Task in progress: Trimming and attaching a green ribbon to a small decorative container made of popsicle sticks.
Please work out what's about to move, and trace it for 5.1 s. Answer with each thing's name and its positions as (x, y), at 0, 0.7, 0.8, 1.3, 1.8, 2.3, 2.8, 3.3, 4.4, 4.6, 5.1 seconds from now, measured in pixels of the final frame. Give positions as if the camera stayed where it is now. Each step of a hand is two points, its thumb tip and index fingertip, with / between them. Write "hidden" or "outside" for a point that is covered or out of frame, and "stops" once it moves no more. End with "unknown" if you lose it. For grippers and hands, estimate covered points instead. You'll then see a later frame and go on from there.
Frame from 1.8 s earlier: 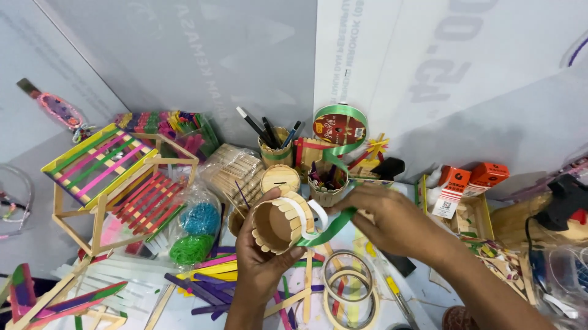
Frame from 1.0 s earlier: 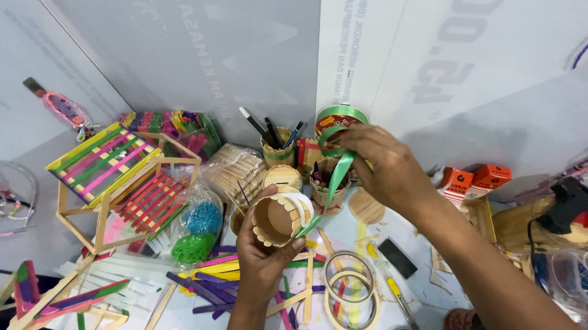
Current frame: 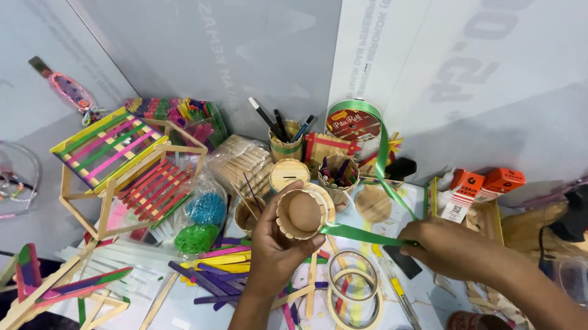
small popsicle-stick container: (304, 212) (310, 212) (312, 211) (321, 227) (321, 224) (317, 214) (320, 217) (321, 222) (322, 225) stops
green satin ribbon: (372, 238) (385, 259) (385, 261) (383, 280) (373, 280) (340, 231) (344, 237) (341, 231) (339, 236) stops
left hand: (324, 236)/(300, 187) (330, 236)/(308, 188) (330, 238)/(310, 188) (330, 261)/(328, 208) (322, 256)/(319, 218) (327, 243)/(320, 215) (329, 245)/(324, 215) (325, 246)/(321, 220) (324, 253)/(322, 222) stops
right hand: (403, 252)/(414, 259) (423, 261)/(408, 222) (413, 241)/(405, 210) (372, 218)/(368, 218) (392, 173)/(387, 142) (347, 239)/(345, 225) (361, 234)/(359, 241) (352, 222)/(357, 227) stops

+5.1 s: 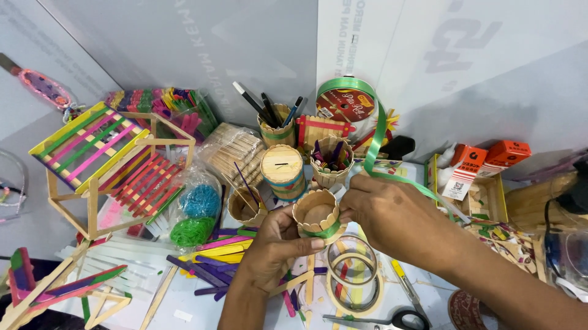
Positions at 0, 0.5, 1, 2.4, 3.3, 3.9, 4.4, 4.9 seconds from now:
small popsicle-stick container: (318, 215) (315, 218) (322, 222) (323, 201) (318, 206) (320, 203) (316, 204) (302, 198)
green satin ribbon: (334, 227) (333, 228) (336, 232) (328, 216) (315, 214) (314, 211) (313, 215) (319, 211)
left hand: (323, 244)/(321, 209) (325, 237)/(320, 227) (314, 230)/(321, 233) (309, 219)/(303, 173) (312, 219)/(309, 183) (321, 225)/(309, 183) (323, 229)/(301, 181) (275, 204)/(293, 184)
right hand: (349, 209)/(348, 214) (340, 214)/(344, 216) (348, 215)/(350, 220) (334, 224)/(340, 216) (323, 221)/(329, 214) (319, 219)/(336, 218) (320, 220)/(324, 217) (326, 217)/(336, 201)

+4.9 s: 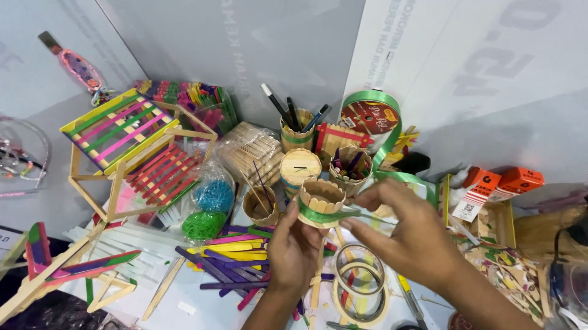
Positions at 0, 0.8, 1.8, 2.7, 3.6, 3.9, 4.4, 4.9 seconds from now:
small popsicle-stick container: (322, 203) (311, 209) (311, 212) (312, 215) (318, 214) (330, 215) (335, 209) (335, 208)
green satin ribbon: (338, 216) (329, 228) (325, 230) (301, 228) (316, 236) (330, 235) (337, 224) (327, 214)
left hand: (295, 205)/(314, 188) (276, 204)/(298, 198) (277, 209)/(294, 193) (283, 213)/(305, 201) (283, 197)/(319, 184) (305, 218)/(317, 180) (328, 230)/(318, 179) (340, 235)/(315, 177)
right hand: (347, 222)/(357, 207) (340, 227)/(345, 230) (334, 217)/(339, 219) (296, 238)/(310, 226) (324, 238)/(325, 227) (336, 238)/(338, 227) (345, 229)/(349, 220) (329, 223)/(348, 219)

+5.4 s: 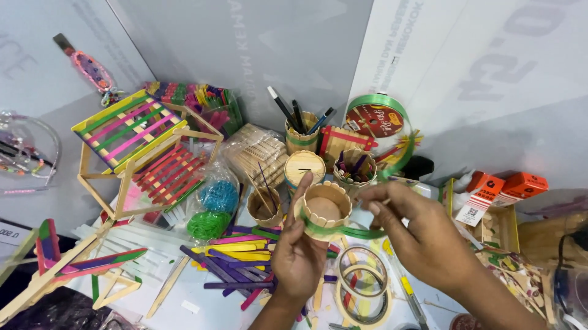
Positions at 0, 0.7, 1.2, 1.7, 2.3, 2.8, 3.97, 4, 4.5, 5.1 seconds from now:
small popsicle-stick container: (325, 210) (306, 206) (296, 213) (294, 211) (295, 214) (295, 211) (299, 214) (299, 214) (301, 213) (301, 208)
green satin ribbon: (354, 232) (337, 257) (337, 250) (378, 209) (347, 241) (323, 252) (324, 232) (324, 232) (324, 226) (322, 221)
white tape backing strip: hidden (333, 233) (352, 210) (449, 118) hidden hidden hidden hidden hidden hidden
left hand: (300, 220)/(305, 177) (274, 206)/(313, 181) (271, 203)/(312, 177) (270, 202)/(310, 175) (268, 201)/(313, 176) (267, 200)/(307, 175) (275, 200)/(318, 179) (275, 199)/(318, 179) (278, 198)/(319, 178) (276, 196)/(313, 181)
right hand: (374, 208)/(361, 203) (345, 245)/(349, 250) (374, 212)/(372, 213) (410, 172)/(419, 134) (330, 245)/(336, 216) (316, 256)/(332, 262) (329, 229)/(341, 234) (329, 228)/(341, 233) (329, 221)/(344, 226) (328, 217)/(344, 223)

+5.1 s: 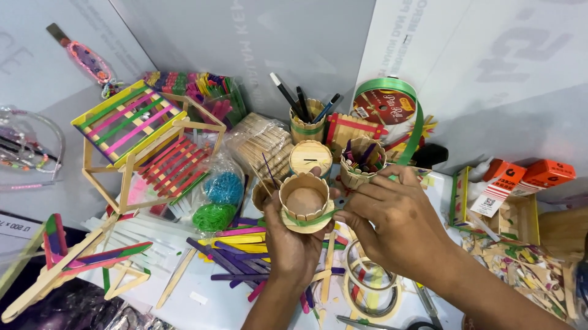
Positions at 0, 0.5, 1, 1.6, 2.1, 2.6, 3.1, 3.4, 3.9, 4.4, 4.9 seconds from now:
small popsicle-stick container: (306, 202) (305, 208) (305, 209) (302, 208) (301, 207) (301, 208) (300, 207) (303, 208) (300, 217) (321, 237) (376, 261)
green satin ribbon: (328, 216) (331, 222) (333, 224) (332, 217) (330, 215) (329, 214) (327, 213) (330, 215) (338, 222) (368, 217) (389, 224)
left hand: (280, 190)/(319, 173) (281, 190)/(327, 169) (279, 195)/(333, 176) (284, 192)/(334, 177) (282, 194)/(333, 176) (276, 193)/(331, 174) (272, 196)/(327, 172) (282, 192)/(330, 172) (288, 190)/(333, 177) (290, 210)/(346, 191) (363, 272)/(384, 219)
right hand: (334, 212)/(351, 217) (337, 215)/(352, 220) (342, 214)/(357, 223) (341, 207)/(350, 213) (339, 203)/(364, 224) (338, 202)/(360, 221) (337, 201)/(353, 214) (338, 204)/(355, 216) (349, 229)/(357, 228) (395, 235)/(395, 206) (391, 260)/(384, 244)

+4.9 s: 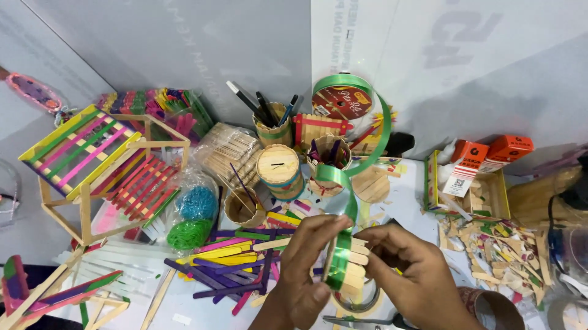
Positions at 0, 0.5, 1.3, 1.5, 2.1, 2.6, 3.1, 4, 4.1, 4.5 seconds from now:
small popsicle-stick container: (345, 261) (352, 257) (330, 261) (332, 259) (329, 263) (328, 260) (327, 262) (325, 252) stops
green satin ribbon: (347, 225) (333, 227) (314, 233) (307, 237) (310, 240) (328, 230) (336, 227) (325, 214) stops
left hand: (321, 279)/(345, 219) (342, 270)/(339, 248) (320, 245)/(332, 225) (323, 251)/(315, 227) (328, 253)/(325, 240) (330, 267)/(342, 226) (342, 283)/(345, 222) (337, 268)/(328, 209) stops
right hand: (366, 256)/(358, 241) (369, 243)/(362, 232) (350, 250)/(344, 240) (348, 250)/(343, 238) (347, 253)/(341, 243) (346, 255)/(341, 245) (349, 254)/(342, 246) (421, 265)/(411, 260) (397, 322)/(398, 306) outside

